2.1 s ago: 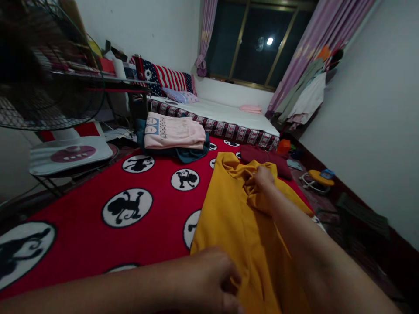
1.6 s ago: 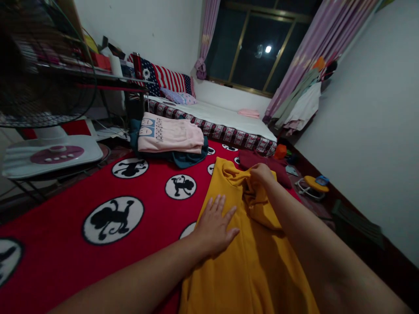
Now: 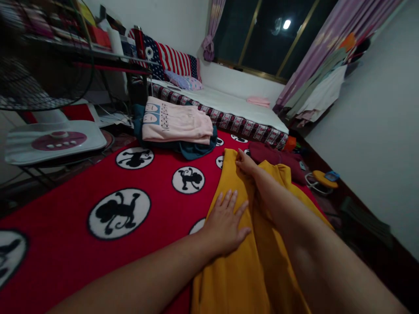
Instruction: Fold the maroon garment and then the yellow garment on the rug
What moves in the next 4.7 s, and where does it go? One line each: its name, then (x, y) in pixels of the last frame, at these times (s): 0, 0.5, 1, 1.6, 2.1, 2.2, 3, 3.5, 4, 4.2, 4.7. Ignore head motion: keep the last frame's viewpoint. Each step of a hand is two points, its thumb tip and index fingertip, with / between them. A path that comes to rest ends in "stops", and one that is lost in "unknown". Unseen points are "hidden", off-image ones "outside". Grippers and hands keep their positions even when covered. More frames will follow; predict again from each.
yellow long-sleeved top: (252, 227) (258, 251) (256, 259) (258, 247) (259, 250) (260, 250) (257, 241) (255, 236) (255, 237) (258, 244) (260, 252)
left hand: (253, 229)/(247, 202) (240, 213)/(241, 197) (233, 206)/(241, 189) (248, 236)/(248, 212) (248, 238)/(248, 215) (248, 240)/(250, 218) (262, 265)/(257, 268) (267, 294)/(262, 279) (264, 274)/(275, 277) (254, 242)/(267, 248) (246, 228)/(253, 228)
right hand: (237, 162)/(235, 149) (262, 237)/(244, 232) (268, 288)/(247, 276) (294, 227)/(291, 216) (340, 211)/(333, 204) (314, 229)/(311, 227) (275, 178)/(277, 176) (269, 165)/(267, 172) (256, 173)/(256, 167) (261, 195)/(259, 187) (283, 254)/(288, 225)

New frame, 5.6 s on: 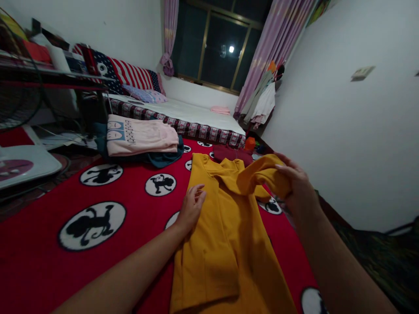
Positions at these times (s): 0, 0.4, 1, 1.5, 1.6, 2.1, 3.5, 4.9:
yellow long-sleeved top: (224, 225) (222, 222) (226, 218) (224, 216) (221, 217) (220, 219) (229, 225) (224, 222)
left hand: (204, 192)/(205, 187) (196, 185)/(198, 184) (222, 170)/(219, 165) (217, 157)/(214, 159) (209, 157)/(207, 159) (210, 160)/(206, 160) (205, 251)/(222, 258) (205, 243)/(209, 235)
right hand: (274, 170)/(272, 160) (203, 221)/(203, 222) (204, 218)/(206, 218) (212, 210)/(210, 210) (223, 202)/(219, 198) (223, 186)/(221, 181) (238, 232)/(227, 233) (226, 222)/(223, 220)

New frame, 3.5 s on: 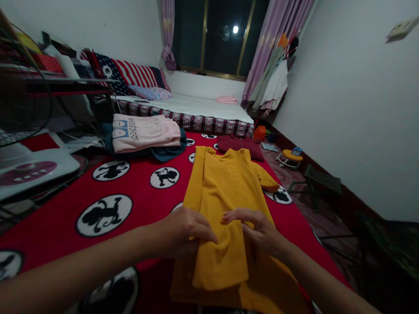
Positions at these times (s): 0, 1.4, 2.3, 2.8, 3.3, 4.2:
yellow long-sleeved top: (228, 215) (226, 212) (226, 199) (224, 198) (224, 197) (224, 213)
left hand: (203, 239)/(220, 246) (204, 232)/(211, 224) (220, 148)/(211, 148) (212, 147)/(208, 149) (214, 158)/(215, 158) (191, 206)/(199, 189)
right hand: (237, 222)/(226, 222) (227, 211)/(225, 209) (198, 203)/(200, 184) (198, 202)/(201, 183) (198, 202)/(200, 184) (219, 193)/(213, 187)

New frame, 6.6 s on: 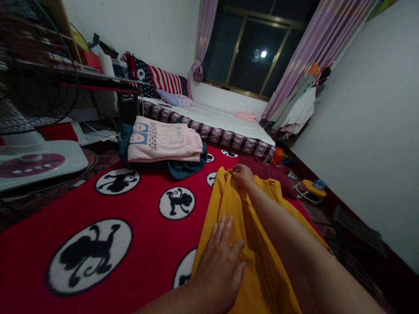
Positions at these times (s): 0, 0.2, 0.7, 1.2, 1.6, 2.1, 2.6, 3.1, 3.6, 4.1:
yellow long-sleeved top: (249, 240) (249, 239) (248, 239) (254, 242) (255, 254) (251, 249) (247, 246) (248, 249) (245, 249) (245, 256)
left hand: (240, 263)/(246, 244) (243, 263)/(246, 244) (240, 267)/(243, 249) (236, 252)/(242, 234) (221, 228)/(226, 213) (238, 183)/(239, 172) (232, 174)/(229, 171) (228, 187)/(232, 173) (225, 181)/(225, 173) (244, 222)/(244, 200)
right hand: (233, 174)/(232, 171) (236, 169)/(234, 164) (222, 164)/(218, 164) (226, 173)/(224, 161) (226, 235)/(225, 214) (225, 235)/(222, 218) (226, 235)/(225, 217) (246, 221)/(244, 211) (256, 212)/(251, 214) (255, 213)/(250, 212)

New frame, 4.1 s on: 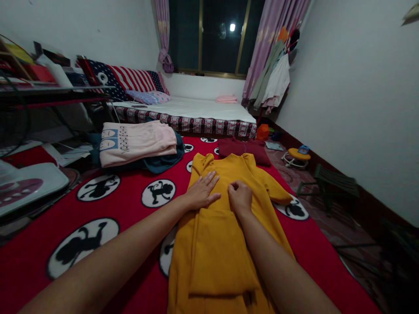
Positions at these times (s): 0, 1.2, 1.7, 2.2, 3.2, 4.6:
yellow long-sleeved top: (227, 222) (220, 237) (226, 228) (225, 229) (218, 238) (212, 240)
left hand: (221, 195)/(220, 177) (215, 206)/(220, 205) (218, 207)/(219, 213) (219, 210)/(221, 213) (215, 204)/(220, 200) (199, 160)/(201, 158)
right hand: (231, 186)/(228, 186) (226, 170)/(221, 158) (249, 178)/(246, 167) (279, 150)/(274, 146) (276, 282)/(272, 259) outside

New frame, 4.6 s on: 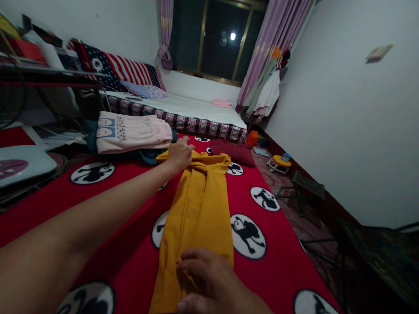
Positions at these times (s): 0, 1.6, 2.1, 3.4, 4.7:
yellow long-sleeved top: (200, 220) (202, 202) (201, 204) (202, 219) (201, 224)
left hand: (193, 155)/(195, 153) (184, 158)/(180, 168) (186, 161)/(183, 167) (199, 210)/(203, 206) (189, 189)/(189, 184)
right hand: outside/(174, 273) (227, 162)/(227, 163) (205, 171)/(208, 166) (225, 169)/(224, 168) (214, 195)/(202, 186)

